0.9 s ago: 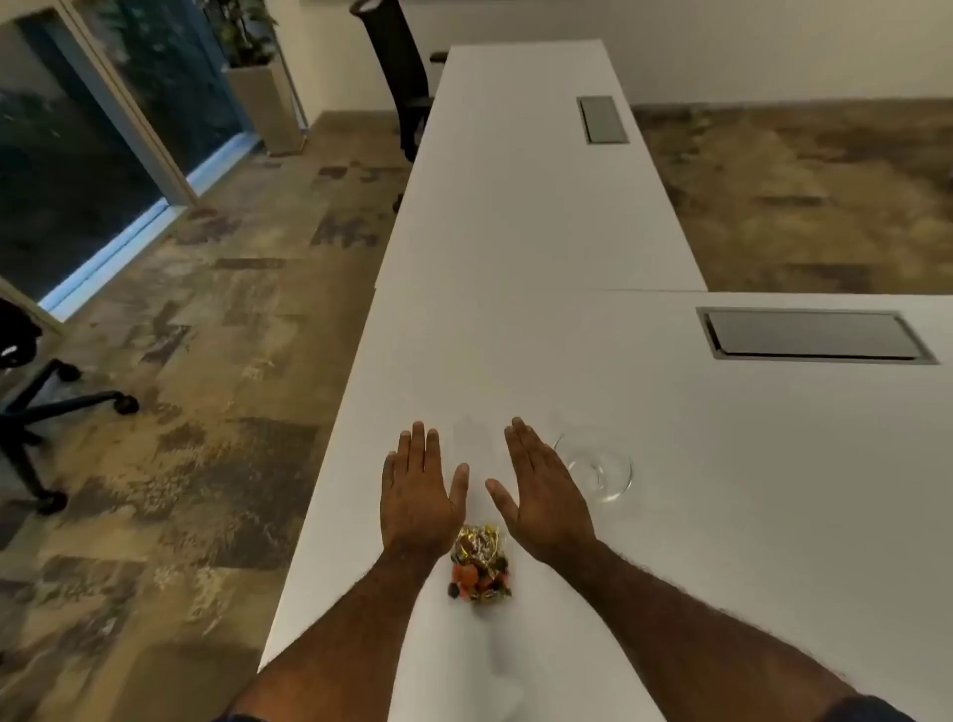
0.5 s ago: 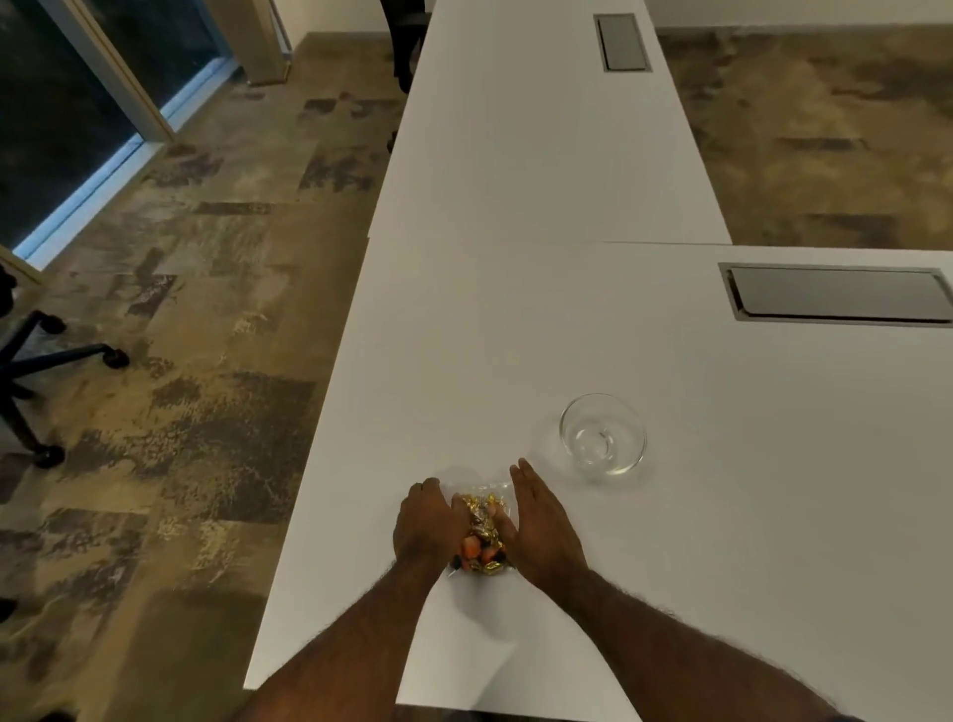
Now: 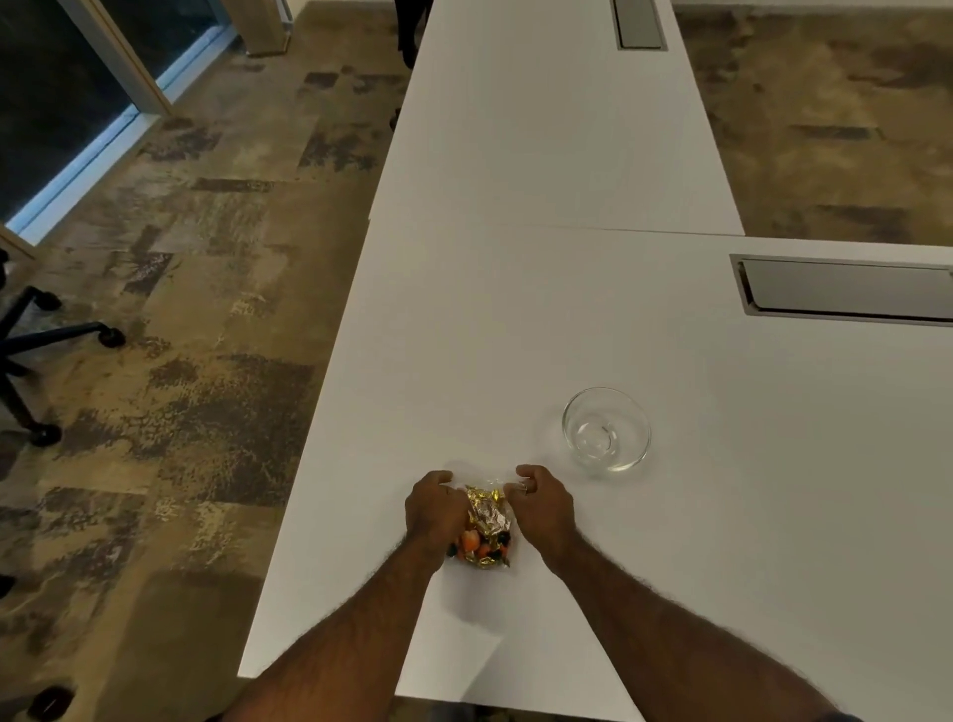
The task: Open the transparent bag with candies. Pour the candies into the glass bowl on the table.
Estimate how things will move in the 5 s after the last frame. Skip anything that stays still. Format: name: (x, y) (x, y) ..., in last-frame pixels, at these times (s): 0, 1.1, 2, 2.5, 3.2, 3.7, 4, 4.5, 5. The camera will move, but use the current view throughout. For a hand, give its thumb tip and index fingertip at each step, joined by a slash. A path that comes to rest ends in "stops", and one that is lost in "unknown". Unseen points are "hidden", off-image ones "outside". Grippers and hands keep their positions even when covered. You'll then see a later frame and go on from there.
transparent plastic bag: (484, 520) (508, 507) (523, 484) (653, 454) (663, 435) (640, 435) (637, 421) (646, 413) (597, 455)
orange and gold wrapped candies: (484, 530) hidden hidden (653, 454) (666, 449) (620, 435) (609, 439) stops
left hand: (458, 493)/(450, 475) (497, 496)/(493, 510) (528, 453)/(508, 456) (622, 430)/(623, 431) (582, 466)/(573, 452) (581, 451)/(575, 445) (582, 452)/(576, 442) (584, 454)/(580, 429) (574, 454)/(539, 402)
right hand: (510, 489)/(518, 472) (508, 493)/(509, 506) (579, 443)/(564, 469) (659, 473)/(616, 449) (674, 457)/(664, 452) (659, 437)/(652, 436) (652, 399)/(639, 407) (674, 394)/(667, 389) (611, 490)/(604, 472)

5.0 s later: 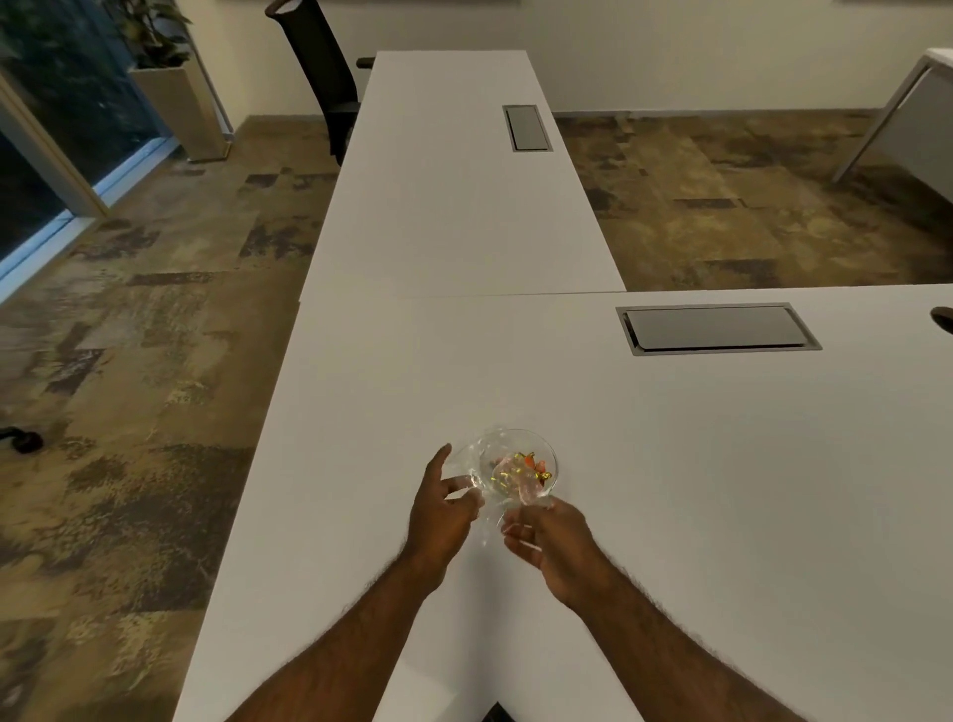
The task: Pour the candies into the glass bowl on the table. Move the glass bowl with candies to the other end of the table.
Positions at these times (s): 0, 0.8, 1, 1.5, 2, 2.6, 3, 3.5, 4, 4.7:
transparent plastic bag: (499, 488) (458, 593) (458, 593) (458, 593) (458, 593) hidden hidden hidden hidden hidden
glass bowl: (517, 466) (517, 466) (517, 466) (517, 466) (517, 466) (529, 454) (632, 397) (752, 367) (779, 377) (789, 376)
orange and gold wrapped candies: (521, 472) (521, 472) (521, 472) (521, 472) (521, 472) (530, 459) (633, 401) (751, 373) (778, 384) (792, 373)
left hand: (480, 490)/(449, 448) (451, 616)/(435, 564) (452, 637)/(428, 597) (461, 590)/(432, 536) (471, 451)/(480, 447) (490, 438)/(511, 436) (595, 379)/(614, 379) (732, 351)/(738, 357) (756, 360)/(758, 367) (800, 319)/(769, 317)
right hand: (514, 519)/(508, 503) (472, 639)/(471, 579) (460, 623)/(476, 592) (483, 565)/(491, 524) (560, 454)/(555, 448) (552, 436)/(540, 437) (650, 384)/(643, 382) (780, 364)/(771, 362) (809, 378)/(796, 374) (834, 320)/(826, 336)

